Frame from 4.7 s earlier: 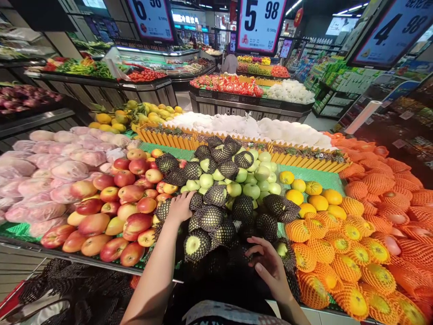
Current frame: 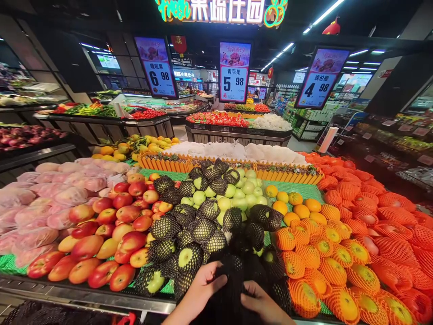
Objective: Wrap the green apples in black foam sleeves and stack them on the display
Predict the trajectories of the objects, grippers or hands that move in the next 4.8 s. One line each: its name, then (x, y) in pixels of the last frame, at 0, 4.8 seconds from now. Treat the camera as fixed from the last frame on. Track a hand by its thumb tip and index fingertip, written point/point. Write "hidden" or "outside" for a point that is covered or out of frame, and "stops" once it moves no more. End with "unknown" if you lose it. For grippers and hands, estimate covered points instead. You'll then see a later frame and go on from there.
black foam sleeve: (230, 282) (224, 292)
right hand: (244, 294)/(236, 290) (234, 320)/(226, 274)

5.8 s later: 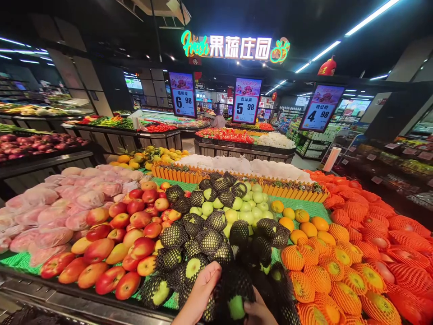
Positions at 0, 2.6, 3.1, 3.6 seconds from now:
black foam sleeve: (234, 291) hidden (240, 269) (236, 259)
green apple: (235, 302) hidden (241, 273) (232, 261)

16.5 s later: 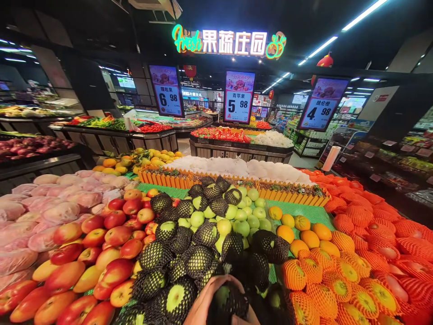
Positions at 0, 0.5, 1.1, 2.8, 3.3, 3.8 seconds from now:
green apple in black foam sleeve: (227, 302) (185, 229) (192, 228) stops
left hand: outside/(230, 277) (194, 233)/(183, 217) (197, 234)/(186, 213) outside unknown
right hand: (238, 320)/(229, 276) (262, 297)/(264, 275) (263, 293)/(263, 277) outside outside outside

